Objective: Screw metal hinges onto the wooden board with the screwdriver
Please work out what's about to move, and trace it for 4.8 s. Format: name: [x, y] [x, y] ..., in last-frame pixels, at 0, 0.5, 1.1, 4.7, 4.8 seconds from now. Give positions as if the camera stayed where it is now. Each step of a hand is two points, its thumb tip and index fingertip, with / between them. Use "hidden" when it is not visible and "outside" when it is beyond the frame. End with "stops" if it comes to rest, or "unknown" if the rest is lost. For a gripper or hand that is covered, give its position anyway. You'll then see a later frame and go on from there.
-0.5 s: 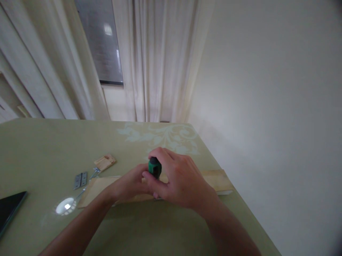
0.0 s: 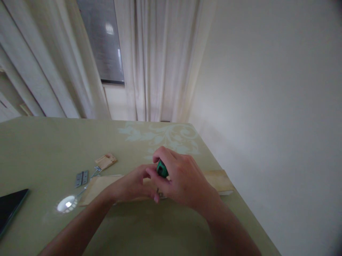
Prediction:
green-handled screwdriver: [162, 170] [162, 170] [162, 169] [174, 169] [178, 166]
left hand: [160, 195]/[160, 188] [160, 185]/[156, 187] [158, 191]/[158, 190] unknown
right hand: [151, 170]/[155, 164] [149, 171]/[154, 163] [150, 171]/[153, 162] [170, 171]/[163, 157] [174, 167]/[169, 154]

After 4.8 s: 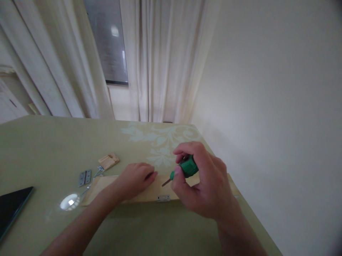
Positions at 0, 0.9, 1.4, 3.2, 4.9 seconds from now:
green-handled screwdriver: [184, 169] [172, 171] [170, 171] [179, 176] [172, 181]
right hand: [179, 170]/[174, 156] [169, 171]/[162, 162] [168, 171]/[162, 165] [170, 174]/[175, 172] [171, 191]/[155, 167]

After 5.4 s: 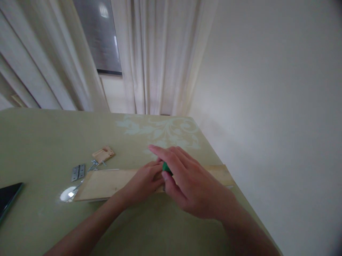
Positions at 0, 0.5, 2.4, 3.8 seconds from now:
green-handled screwdriver: [166, 169] [168, 178] [176, 167] [168, 179]
right hand: [166, 173]/[152, 148] [164, 180]/[157, 166] [167, 161]/[175, 161] [163, 180]/[159, 167]

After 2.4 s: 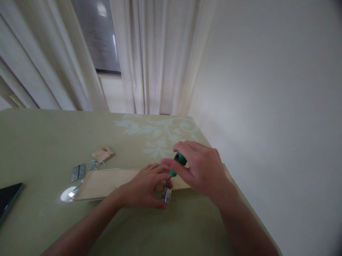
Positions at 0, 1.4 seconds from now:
green-handled screwdriver: [176, 165] [168, 177]
right hand: [167, 159]/[175, 159] [163, 178]/[159, 165]

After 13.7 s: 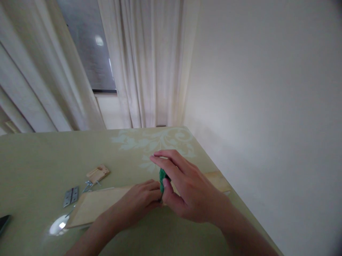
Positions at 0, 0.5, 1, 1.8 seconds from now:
green-handled screwdriver: [163, 180] [159, 185] [155, 183] [161, 174]
right hand: [165, 182]/[150, 160] [150, 192]/[143, 172] [155, 178]/[142, 166] [155, 173]/[146, 160]

